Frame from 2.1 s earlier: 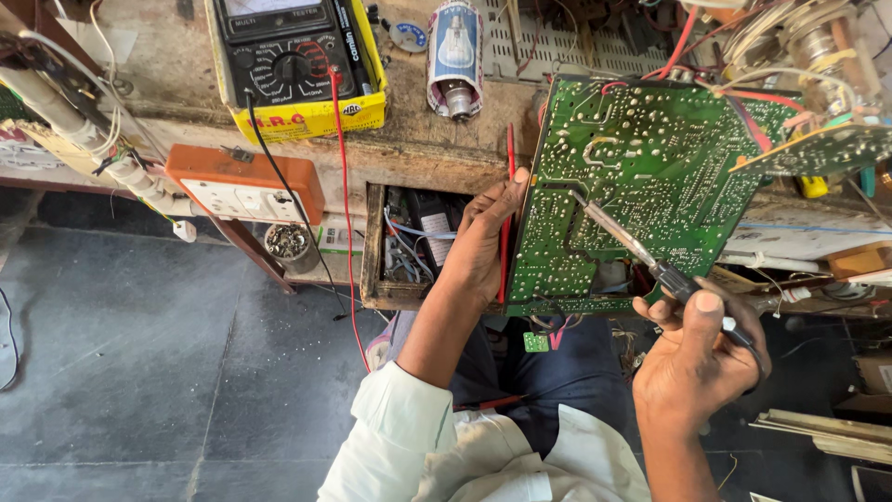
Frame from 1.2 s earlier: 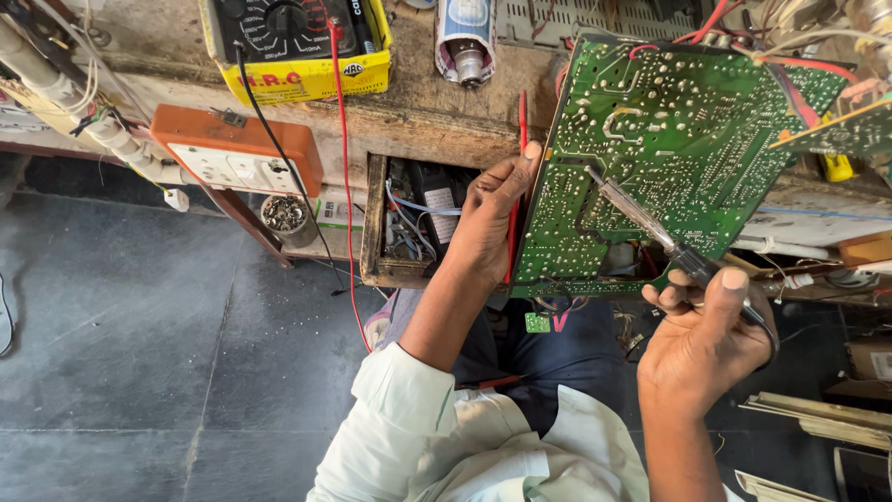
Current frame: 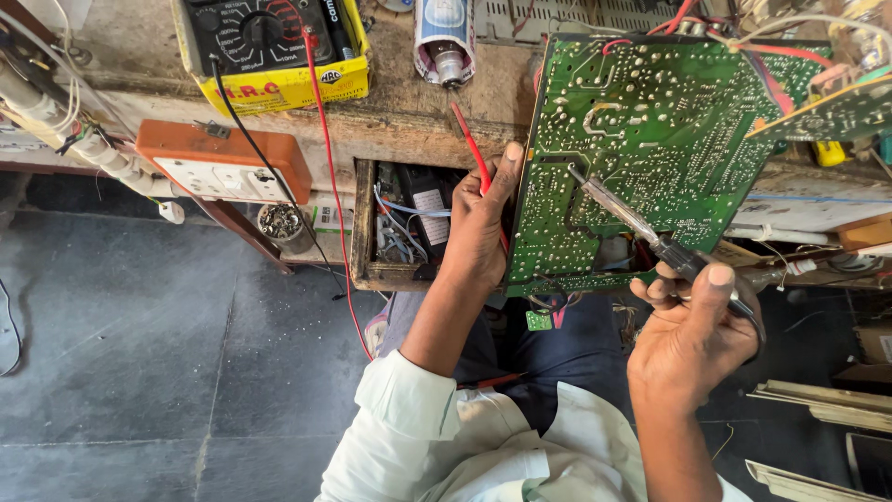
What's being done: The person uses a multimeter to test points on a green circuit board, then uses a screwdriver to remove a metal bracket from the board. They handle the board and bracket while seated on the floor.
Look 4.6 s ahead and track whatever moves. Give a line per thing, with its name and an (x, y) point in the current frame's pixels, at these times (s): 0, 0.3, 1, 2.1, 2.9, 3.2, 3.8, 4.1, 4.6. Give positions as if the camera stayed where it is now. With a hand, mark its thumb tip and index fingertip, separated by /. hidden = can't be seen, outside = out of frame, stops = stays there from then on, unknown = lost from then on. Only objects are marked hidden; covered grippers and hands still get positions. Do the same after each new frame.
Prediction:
black-handled soldering iron: (666, 250) (667, 249) (711, 265) (721, 280) (649, 243) (656, 240) (642, 273) stops
green circuit board: (638, 162) (640, 164) (618, 173) (627, 168) (637, 165) stops
left hand: (511, 150)/(530, 168) (511, 153)/(530, 168) (506, 143)/(514, 162) (493, 150)/(508, 164) (508, 154)/(529, 162) stops
right hand: (721, 270)/(685, 270) (723, 265)/(689, 261) (771, 283)/(739, 280) (787, 294)/(740, 303) (704, 243)/(674, 248) (718, 239)/(687, 250) (684, 314)/(672, 285) stops

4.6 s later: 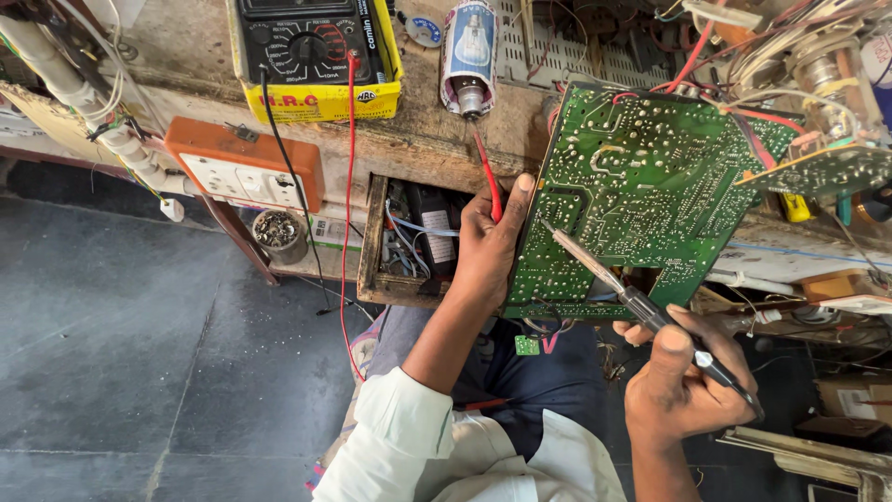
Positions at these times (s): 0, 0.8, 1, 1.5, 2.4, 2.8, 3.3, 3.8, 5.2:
left hand: (523, 182)/(541, 189) (518, 180)/(530, 198) (516, 184)/(535, 196) (529, 181)/(528, 203) (526, 182)/(534, 200) (527, 182)/(541, 199) (526, 179)/(536, 199) stops
right hand: (672, 334)/(665, 314) (679, 328)/(670, 311) (675, 331)/(663, 311) (665, 328)/(666, 307) (658, 331)/(667, 310) (658, 327)/(663, 308) (658, 328)/(663, 308) (658, 326)/(662, 308) (647, 329)/(659, 310)

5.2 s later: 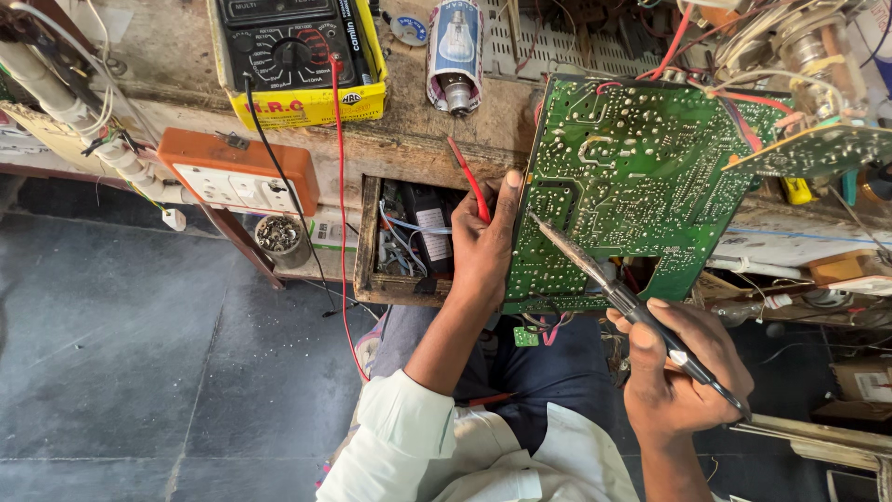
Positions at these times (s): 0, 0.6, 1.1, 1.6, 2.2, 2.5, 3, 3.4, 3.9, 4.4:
black-handled soldering iron: (620, 296) (618, 295) (624, 295) (628, 297) (768, 318) (771, 310) outside (891, 321) (674, 323) (612, 328)
red toothbrush: (482, 204) (483, 204) (483, 202) (484, 204) (471, 198) (463, 189) (472, 161) (479, 197) (455, 200) (476, 227)
green circuit board: (627, 194) (628, 195) (626, 194) (627, 196) (614, 215) (608, 220) (613, 208) (627, 205) (606, 201) (641, 194)
left hand: (512, 179)/(525, 191) (512, 179)/(527, 191) (512, 177)/(524, 194) (512, 179)/(524, 198) (501, 183)/(496, 207) (489, 179)/(495, 183) (489, 162)/(503, 172) (475, 173)/(496, 187) (472, 181)/(493, 188) (496, 201)/(508, 214)
right hand: (642, 323)/(653, 303) (640, 324)/(653, 303) (649, 324)/(658, 303) (654, 322)/(660, 302) (819, 338)/(781, 330) (814, 337)/(788, 329) outside unknown

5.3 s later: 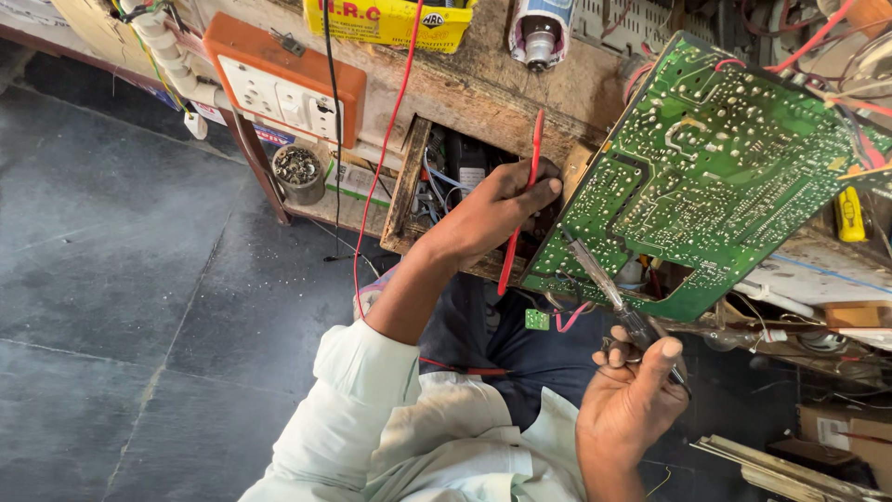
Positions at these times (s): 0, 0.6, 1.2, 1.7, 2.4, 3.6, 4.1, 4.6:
red toothbrush: (525, 202) (528, 201) (521, 214) (520, 213) (518, 216) (521, 208) (518, 217) (494, 207)
green circuit board: (704, 181) (704, 181) (706, 182) (696, 176) (686, 188) stops
metal bracket: (576, 167) (580, 167) (577, 165) (575, 163) (573, 171) (577, 168) (574, 168) (539, 161)
left hand: (558, 185)/(567, 190) (562, 185)/(567, 184) (567, 191)/(568, 197) (566, 190)/(567, 196) (567, 195)/(562, 207) (561, 186)/(566, 189) (549, 178)/(557, 184) (515, 160)/(525, 175)
right hand: (674, 349)/(637, 336) (667, 349)/(631, 341) (656, 354)/(626, 353) (680, 340)/(646, 359) (682, 334)/(659, 343) (672, 338)/(653, 331) (665, 343)/(648, 333) (630, 347)/(641, 333)

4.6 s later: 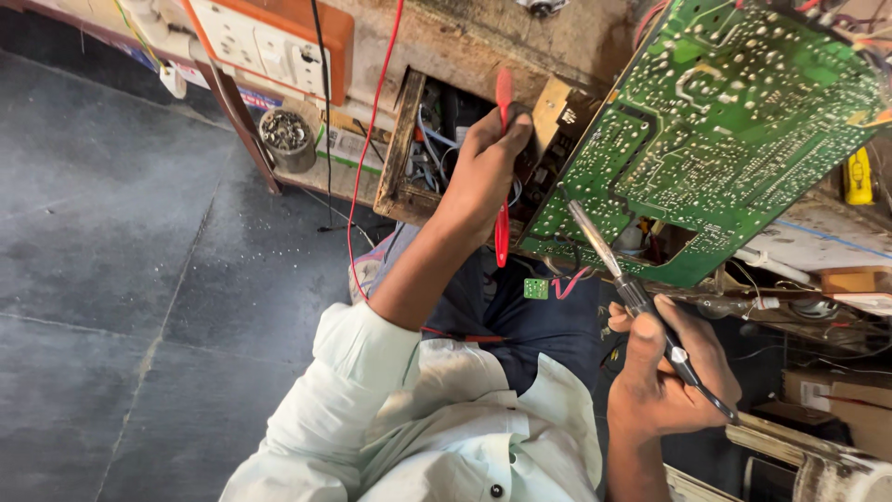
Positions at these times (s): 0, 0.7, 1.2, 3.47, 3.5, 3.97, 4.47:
black-handled soldering iron: (629, 290) (635, 285) (694, 298) hidden hidden hidden hidden
red toothbrush: (503, 167) (493, 163) (475, 144) (506, 244) (507, 253) (525, 340) (514, 270)
metal bracket: (553, 116) (547, 93) (558, 60) (614, 124) (617, 135) (646, 259) (531, 132)
left hand: (527, 115)/(537, 132) (503, 112)/(525, 101) (485, 95)/(480, 89) (507, 149)/(546, 131) (508, 157)/(548, 141) (540, 259)/(583, 261) (432, 182)/(449, 160)
right hand: (648, 314)/(659, 300) (651, 306)/(666, 289) (736, 323)/(726, 310) unknown

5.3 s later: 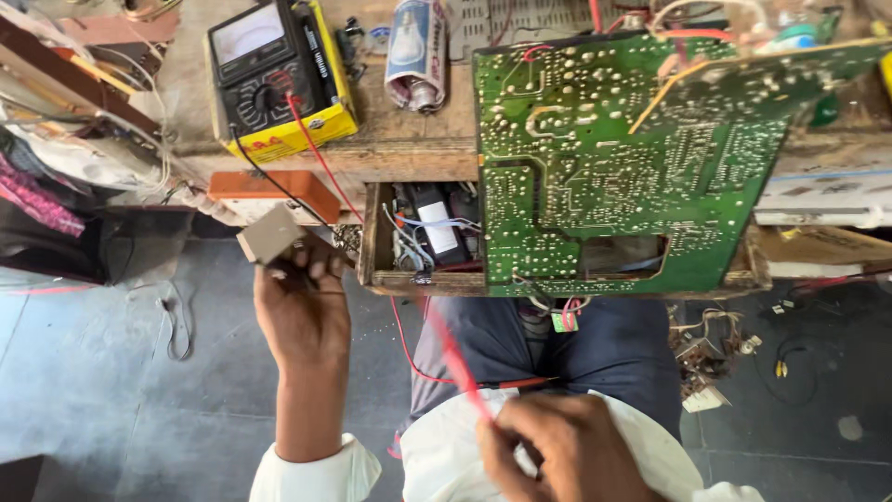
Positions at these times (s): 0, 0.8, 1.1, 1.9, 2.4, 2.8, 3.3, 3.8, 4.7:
red toothbrush: (463, 376) (433, 258) stops
metal bracket: (276, 237) (490, 370) (490, 370) (534, 406) (487, 360) (494, 365) (496, 365) (501, 362) (533, 392)
yellow screwdriver: (886, 70) hidden hidden (575, 377) (577, 426) (556, 417) (554, 412) (560, 414) hidden
left hand: (275, 240)/(291, 236) (478, 359)/(470, 386) (479, 327)/(460, 347) (525, 353)/(533, 368) (485, 332)/(496, 353) (497, 334)/(492, 360) (499, 335)/(495, 356) (486, 336)/(508, 342) (517, 362)/(530, 373)
right hand: (480, 421)/(503, 429) (888, 150)/outside unknown

